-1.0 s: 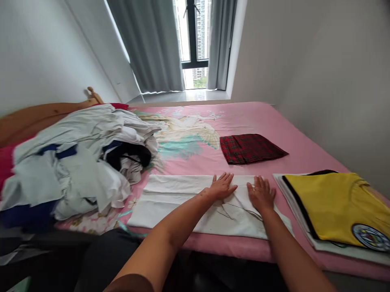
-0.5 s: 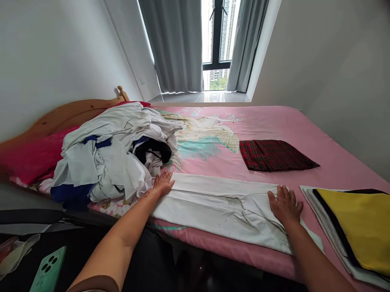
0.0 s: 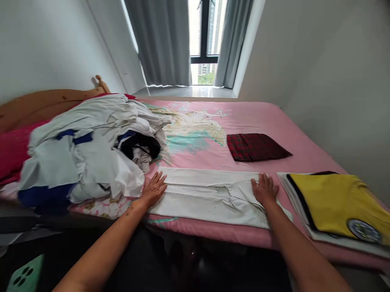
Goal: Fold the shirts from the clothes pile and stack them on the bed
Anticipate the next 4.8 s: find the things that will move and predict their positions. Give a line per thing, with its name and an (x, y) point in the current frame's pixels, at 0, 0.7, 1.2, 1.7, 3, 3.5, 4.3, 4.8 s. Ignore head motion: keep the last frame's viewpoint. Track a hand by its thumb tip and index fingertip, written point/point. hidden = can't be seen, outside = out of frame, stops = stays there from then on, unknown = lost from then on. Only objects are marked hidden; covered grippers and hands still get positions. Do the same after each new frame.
white T-shirt with black characters: (213, 197) (213, 197) (213, 197) (218, 202) (232, 186) (233, 187) stops
left hand: (164, 185)/(164, 176) (167, 192)/(162, 178) (142, 200)/(147, 190) (143, 203)/(147, 189) (255, 180)/(248, 166) unknown
right hand: (254, 180)/(261, 175) (249, 182)/(261, 176) (163, 196)/(165, 183) (156, 193)/(159, 183) unknown

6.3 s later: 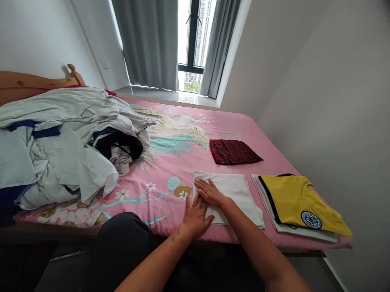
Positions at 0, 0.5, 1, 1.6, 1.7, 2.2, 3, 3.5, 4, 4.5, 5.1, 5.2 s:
white T-shirt with black characters: (225, 197) (219, 199) (219, 188) (195, 172) (195, 179) (200, 208) (199, 212) (199, 212) (199, 212) (199, 212) (201, 214) (201, 215)
left hand: (214, 217)/(211, 196) (198, 216)/(189, 202) (192, 187)/(192, 189) (172, 189)/(178, 185) (171, 204)/(178, 199) (169, 256)/(180, 250) (189, 199)/(185, 187) (184, 186)/(180, 176) (184, 197)/(176, 186) (177, 242)/(168, 229) (180, 242)/(180, 237) (180, 242)/(180, 237)
right hand: (198, 191)/(193, 183) (201, 178)/(194, 170) (210, 156)/(208, 155) (223, 184)/(219, 181) (223, 200)/(218, 196) (241, 253)/(233, 244) (210, 194)/(212, 185) (212, 187)/(216, 178) (214, 201)/(223, 189) (230, 241)/(237, 227) (231, 242)/(227, 239) (231, 242)/(227, 238)

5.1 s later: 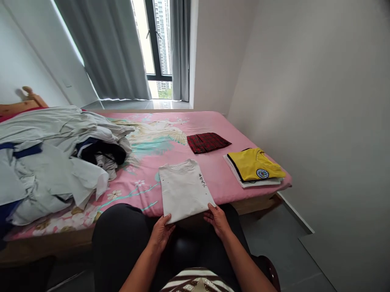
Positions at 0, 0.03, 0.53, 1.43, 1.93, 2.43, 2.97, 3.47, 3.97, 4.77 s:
white T-shirt with black characters: (183, 190) (183, 190) (183, 191) (176, 201) (171, 209) (187, 185) (189, 183) (189, 183) (192, 185) (163, 188)
left hand: (171, 215)/(170, 213) (171, 215)/(170, 212) (170, 213)/(170, 209) (166, 216)/(165, 210) (153, 215)/(155, 204) (164, 188)/(160, 179) (183, 188)/(184, 180) (190, 180)/(193, 178) (204, 162)/(212, 161) unknown
right hand: (209, 203)/(207, 204) (208, 202)/(207, 203) (207, 200)/(206, 201) (191, 234)/(184, 229) unknown

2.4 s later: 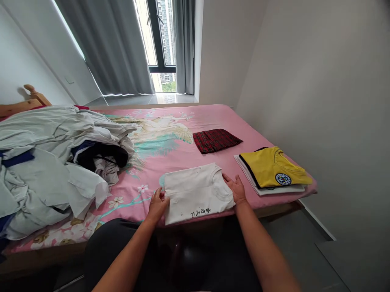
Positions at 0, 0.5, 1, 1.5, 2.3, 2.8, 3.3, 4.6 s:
white T-shirt with black characters: (195, 193) (198, 190) (198, 190) (201, 191) (168, 193) (151, 200) (147, 201) (140, 203)
left hand: (170, 196)/(164, 185) (191, 195)/(192, 186) (198, 187)/(202, 183) (214, 164)/(222, 163) unknown
right hand: (235, 173)/(221, 175) (228, 195)/(231, 198) (229, 200)/(231, 200) (231, 200)/(231, 198) (121, 224)/(124, 210) (221, 185)/(221, 185) (214, 178)/(219, 183) (211, 196)/(210, 194)

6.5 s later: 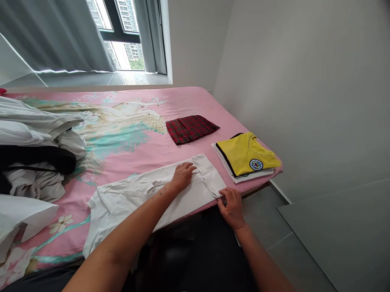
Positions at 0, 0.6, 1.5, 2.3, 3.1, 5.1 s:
white T-shirt with black characters: (152, 199) (162, 195) (157, 195) (153, 196) stops
left hand: (191, 173)/(197, 168) (197, 159)/(202, 157) (199, 158)/(199, 153) (197, 172)/(201, 172) (202, 175)/(202, 173) (197, 161)/(196, 162)
right hand: (222, 198)/(220, 192) (217, 194)/(220, 188) (221, 187)/(220, 191) (206, 174)/(208, 172) (211, 167)/(210, 170) (209, 186)/(205, 178)

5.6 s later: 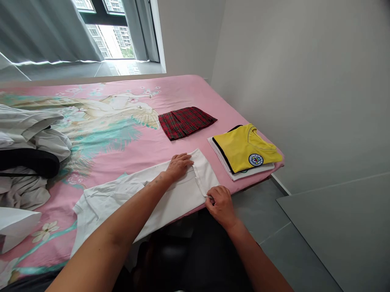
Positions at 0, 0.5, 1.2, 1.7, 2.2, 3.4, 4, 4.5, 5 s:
white T-shirt with black characters: (143, 201) (142, 202) (147, 206) (133, 212) (131, 220) (130, 222) (131, 216) (103, 221) (159, 189)
left hand: (186, 165)/(194, 164) (205, 176)/(203, 161) (180, 184)/(181, 173) (62, 248)/(86, 232) (96, 265)/(84, 261) (72, 283)/(90, 272) outside/(81, 280) (71, 228)/(77, 218) (180, 218)/(174, 199)
right hand: (208, 197)/(207, 198) (217, 176)/(216, 174) (179, 189)/(180, 171) (90, 238)/(104, 215) (99, 199)/(99, 195) (86, 199)/(89, 196) (87, 228)/(87, 217) unknown

